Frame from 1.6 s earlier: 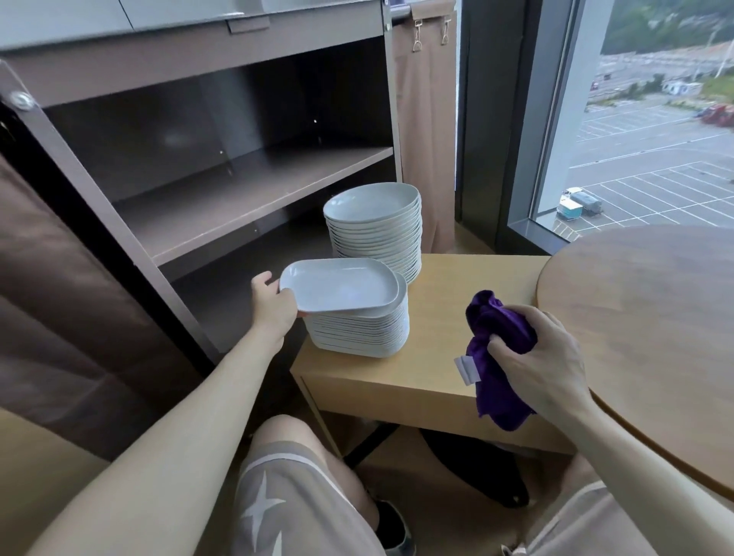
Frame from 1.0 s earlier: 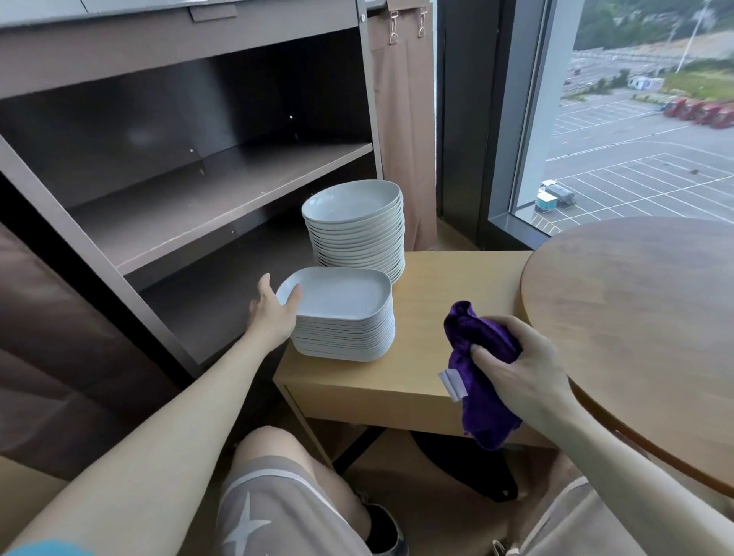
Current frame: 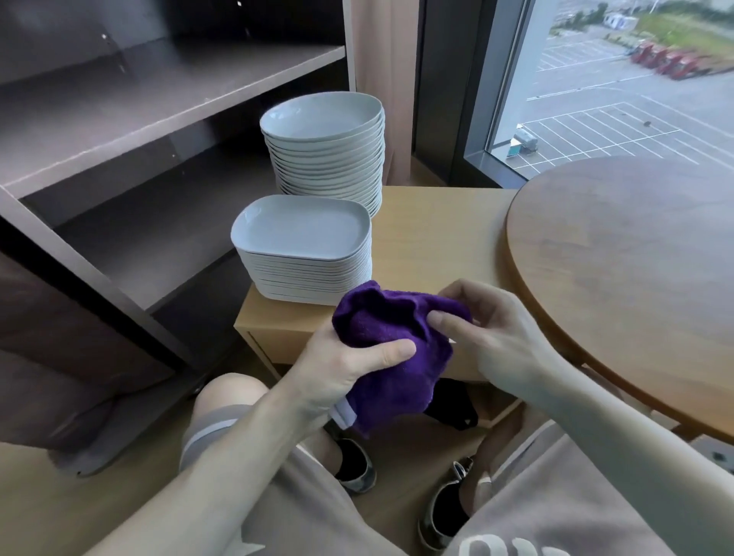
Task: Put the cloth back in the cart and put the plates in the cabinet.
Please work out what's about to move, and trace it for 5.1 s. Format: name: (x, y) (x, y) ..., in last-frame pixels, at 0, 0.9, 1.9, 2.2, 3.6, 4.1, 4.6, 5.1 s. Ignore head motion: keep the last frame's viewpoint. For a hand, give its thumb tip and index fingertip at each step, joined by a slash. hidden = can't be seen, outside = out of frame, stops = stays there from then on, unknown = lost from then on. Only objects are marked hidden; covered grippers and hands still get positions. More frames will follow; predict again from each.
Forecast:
purple cloth: (392, 350) (404, 341) (423, 359) (428, 415) (455, 317) (452, 319) (471, 312) (384, 265)
left hand: (410, 349)/(405, 315) (406, 361)/(413, 325) (412, 381)/(410, 345) (403, 388)/(445, 367) (404, 315)/(415, 299) (428, 242)/(442, 242) (404, 184)/(391, 219) (345, 118)/(303, 91)
right hand: (429, 315)/(432, 320) (449, 328)/(428, 287) (484, 295)/(477, 284) (451, 336)/(417, 323) (489, 254)/(480, 260) (479, 250)/(463, 215) (545, 193)/(537, 205) (534, 200)/(541, 184)

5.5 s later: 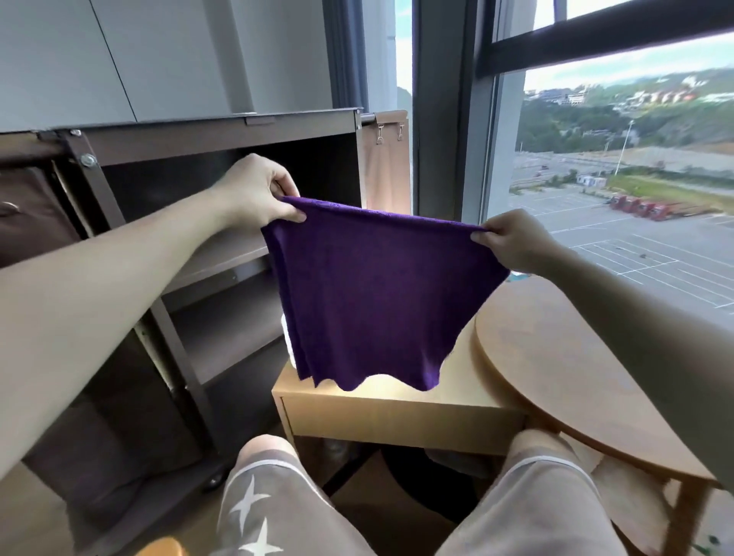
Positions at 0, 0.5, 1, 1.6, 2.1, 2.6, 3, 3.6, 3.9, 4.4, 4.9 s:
purple cloth: (376, 289) (384, 288) (427, 289) (377, 332) (418, 310) (365, 319) (372, 315) (429, 140) (433, 281) (403, 143) (334, 52)
left hand: (303, 220)/(296, 208) (297, 189)/(290, 196) (292, 188)/(290, 182) (405, 173)/(392, 201) (374, 200)/(392, 196) (349, 197)/(371, 199) (297, 222)/(318, 227) (367, 98)/(376, 144) (410, 283)/(405, 287) (413, 209)/(429, 223) (325, 93)/(327, 98)
right hand: (478, 236)/(491, 252) (493, 200)/(484, 208) (529, 168)/(561, 193) (409, 197)/(377, 204) (438, 176)/(401, 180) (409, 273)/(405, 267) (427, 204)/(408, 214) (443, 91)/(426, 138) (459, 278)/(453, 288) (435, 166)/(423, 180) (374, 104)/(387, 107)

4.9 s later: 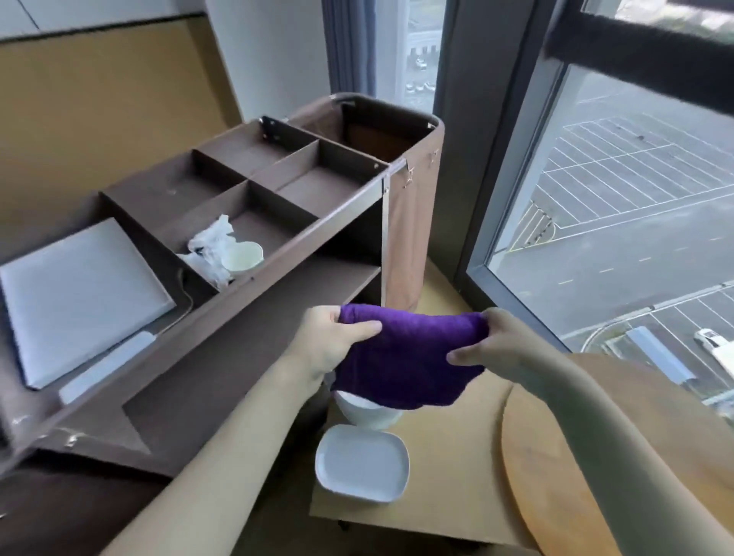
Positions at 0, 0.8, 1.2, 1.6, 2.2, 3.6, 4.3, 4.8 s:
purple cloth: (407, 355) (334, 144) (306, 156) (302, 172) hidden hidden hidden hidden
white rectangular plate: (361, 462) (361, 462) (361, 462) (361, 462) (361, 462) (353, 472) (294, 395) (267, 343)
stack of white rectangular plates: (361, 465) (361, 465) (361, 465) (361, 465) (361, 465) (355, 476) (295, 399) (268, 346)
left hand: (377, 328)/(378, 328) (287, 104)/(281, 114) (295, 211)/(291, 186) (327, 239)/(334, 225) (332, 442)/(333, 425) (322, 464)/(327, 453) (258, 371)/(263, 357) unknown
right hand: (447, 364)/(458, 335) (365, 94)/(357, 84) (366, 164)/(351, 161) (382, 225)/(368, 220) (403, 455)/(399, 446) (377, 463)/(376, 452) (322, 396)/(321, 385) (285, 341)/(296, 346)

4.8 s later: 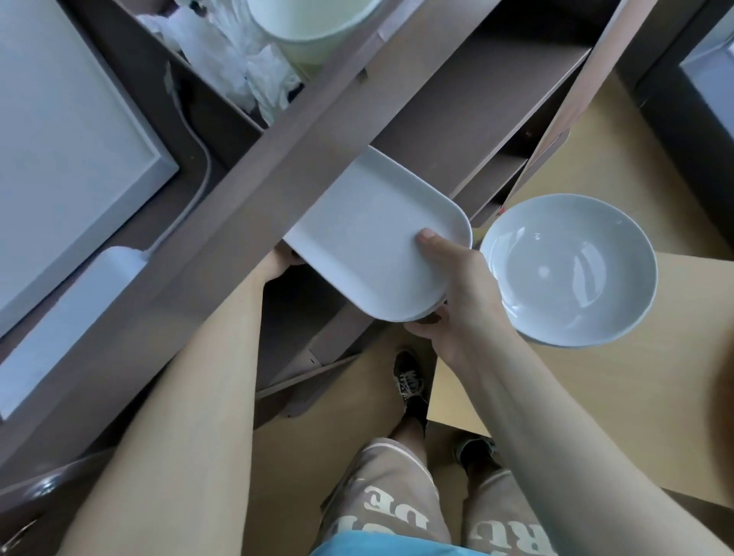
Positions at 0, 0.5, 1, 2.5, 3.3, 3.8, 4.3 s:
white rectangular plate: (378, 235) (341, 184) (325, 152) stops
stack of white rectangular plates: (378, 237) (344, 209) (337, 171) stops
stack of white round plates: (570, 269) (570, 269) (570, 269) (548, 278) (543, 164) (493, 78) (473, 52)
right hand: (418, 237)/(431, 239) (333, 203)/(373, 192) (611, 271)/(604, 253) (597, 312)/(618, 251) (590, 213)/(578, 171) (534, 60)/(531, 38) outside/(489, 1)

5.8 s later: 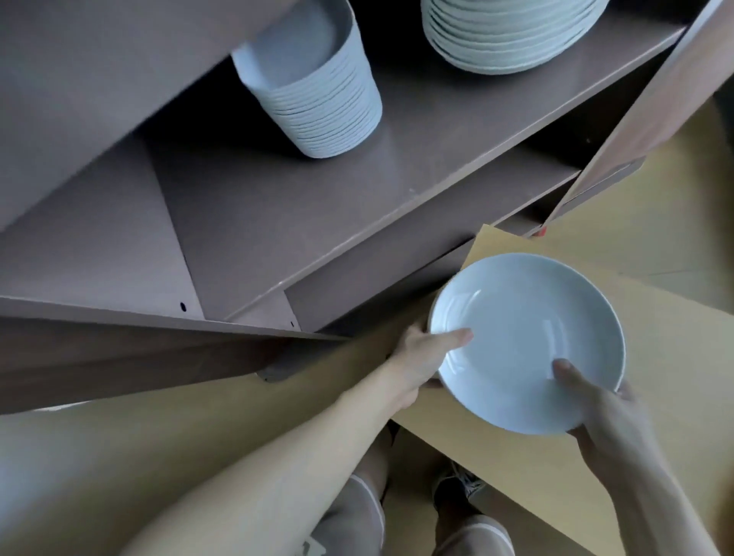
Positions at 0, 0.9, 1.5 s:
stack of white round plates: (528, 343) (211, 252) (214, 239)
left hand: (474, 330)/(459, 324) (219, 278)/(227, 278) (251, 240)/(274, 255)
right hand: (555, 366)/(563, 352) (313, 216)/(319, 211) (320, 172)/(312, 169)

